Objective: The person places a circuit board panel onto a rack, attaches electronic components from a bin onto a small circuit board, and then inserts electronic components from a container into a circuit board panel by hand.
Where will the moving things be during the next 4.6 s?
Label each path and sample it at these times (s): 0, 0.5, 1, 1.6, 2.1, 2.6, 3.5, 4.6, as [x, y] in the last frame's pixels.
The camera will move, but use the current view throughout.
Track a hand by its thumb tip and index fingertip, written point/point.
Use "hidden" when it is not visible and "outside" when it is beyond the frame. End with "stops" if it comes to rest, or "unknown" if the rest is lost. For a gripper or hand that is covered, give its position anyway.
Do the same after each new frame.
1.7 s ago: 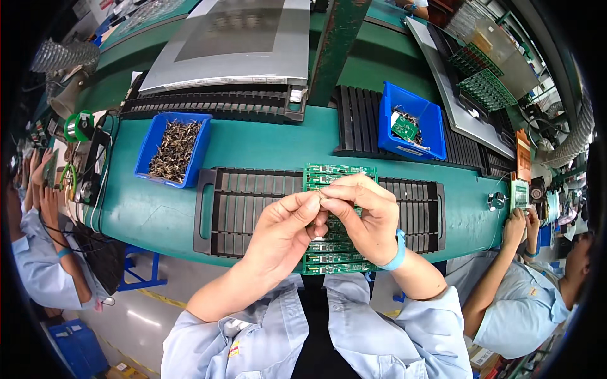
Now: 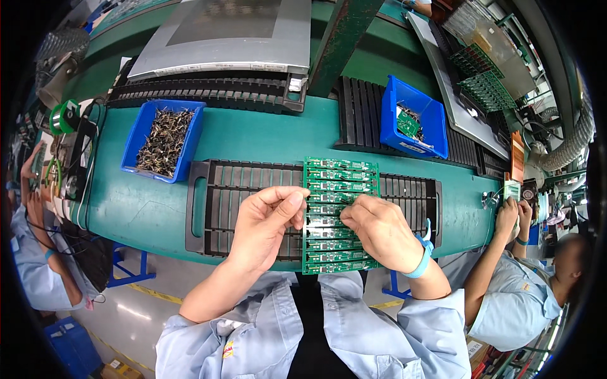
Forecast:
right hand: [351, 220]/[348, 218] [351, 221]/[351, 219] [352, 226]/[354, 221] [349, 224]/[350, 222] [349, 227]/[348, 222] [354, 239]/[353, 215] [390, 178]/[381, 177] [375, 190]/[371, 155]

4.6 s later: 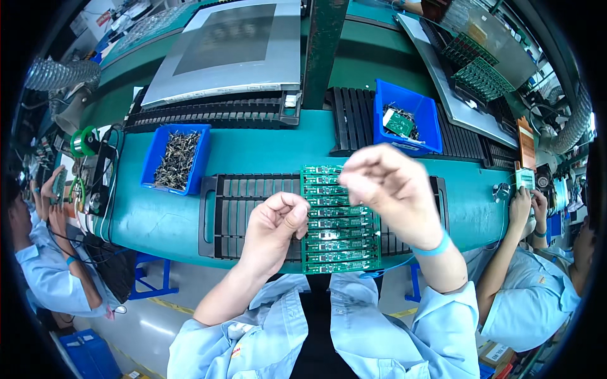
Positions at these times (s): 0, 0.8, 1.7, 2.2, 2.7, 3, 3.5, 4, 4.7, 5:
small leaded electronic component: [308, 207] [353, 219] [349, 226] [346, 232] [346, 232] [343, 235] [346, 234] [344, 235] hidden hidden
left hand: [305, 210]/[308, 210] [207, 169]/[204, 153] [189, 163]/[189, 161] [182, 156]/[183, 156] [179, 152]/[180, 151] [179, 152]/[180, 151] [176, 154]/[179, 150] [176, 155]/[179, 148] [172, 149]/[173, 141] [183, 149]/[179, 140]
right hand: [356, 186]/[354, 155] [357, 220]/[354, 216] [358, 232]/[354, 226] [351, 240]/[350, 233] [352, 239]/[349, 233] [351, 242]/[348, 238] [353, 237]/[352, 234] [354, 240]/[349, 236] [349, 229]/[347, 224] [350, 220]/[349, 218]

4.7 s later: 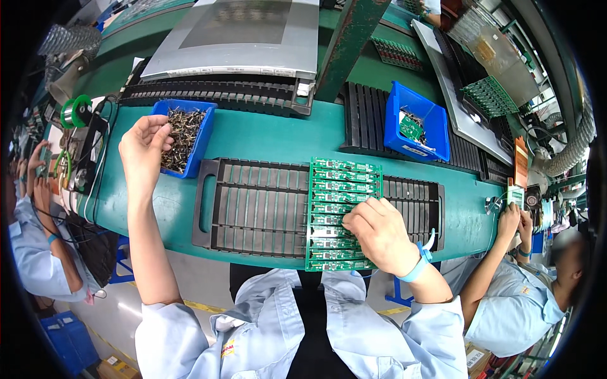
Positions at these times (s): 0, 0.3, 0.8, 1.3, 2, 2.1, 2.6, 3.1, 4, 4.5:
small leaded electronic component: hidden [183, 125] [325, 206] [349, 229] [346, 241] [345, 241] [344, 242] [343, 242] [340, 240] hidden
small leaded electronic component: hidden hidden hidden hidden hidden hidden hidden hidden [324, 228] [337, 244]
left hand: [166, 130]/[168, 121] [181, 130]/[177, 119] [315, 204]/[313, 189] [312, 209]/[312, 194] unknown
right hand: [348, 227]/[347, 221] [351, 217]/[351, 215] [332, 222]/[333, 211] [352, 232]/[353, 227] [352, 242]/[352, 240] [352, 241]/[352, 240] [352, 245]/[351, 242] [349, 246]/[349, 243] [353, 250]/[347, 242] [347, 248]/[349, 242]

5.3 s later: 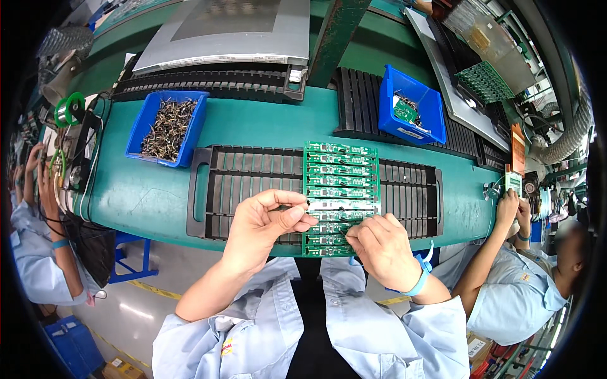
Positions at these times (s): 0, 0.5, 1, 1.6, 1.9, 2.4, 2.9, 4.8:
small leaded electronic component: [308, 205] [308, 204] [306, 206] [307, 205] [314, 211] [322, 216] [349, 245] [347, 254]
left hand: [303, 213]/[304, 199] [299, 216]/[303, 201] [298, 217]/[302, 202] [299, 213]/[303, 200] [308, 207]/[317, 193] [321, 207]/[334, 193] [321, 248]/[326, 237] [323, 256]/[327, 250]
right hand: [351, 236]/[353, 235] [352, 241]/[351, 234] [352, 243]/[351, 237] [345, 244]/[345, 238] [342, 243]/[335, 231] [333, 230]/[326, 220] [356, 249]/[356, 242] [355, 255]/[356, 252]

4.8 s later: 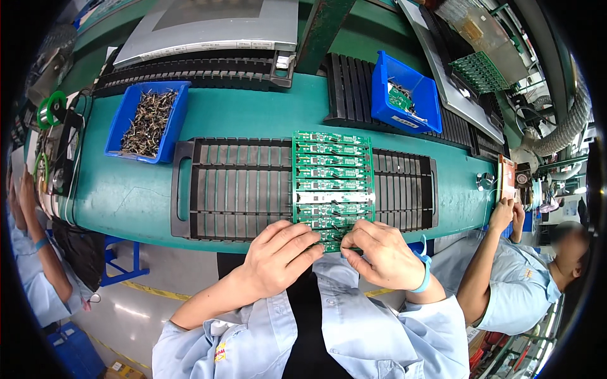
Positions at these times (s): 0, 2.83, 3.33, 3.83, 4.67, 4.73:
right hand: [349, 250]/[351, 246] [349, 256]/[352, 252] [346, 249]/[347, 247] [344, 249]/[344, 246] [343, 248]/[338, 245] [345, 247]/[341, 242]

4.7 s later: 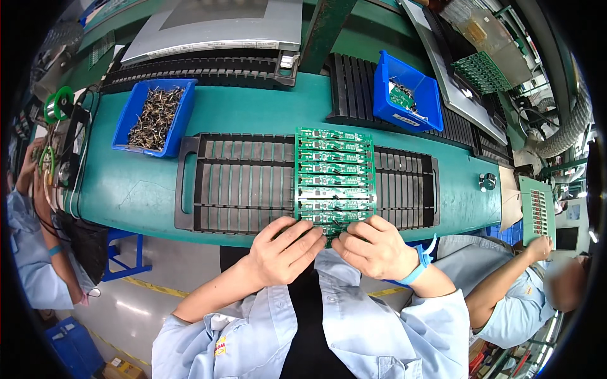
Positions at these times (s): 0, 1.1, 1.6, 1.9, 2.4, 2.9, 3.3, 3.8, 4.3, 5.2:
right hand: [345, 243]/[342, 238] [339, 226]/[342, 220] [340, 225]/[339, 218] [342, 223]/[340, 216] [341, 212]/[342, 208] [342, 212]/[340, 205] [342, 203]/[342, 195] [343, 197]/[340, 193] [343, 208]/[341, 206] [340, 183]/[337, 180]

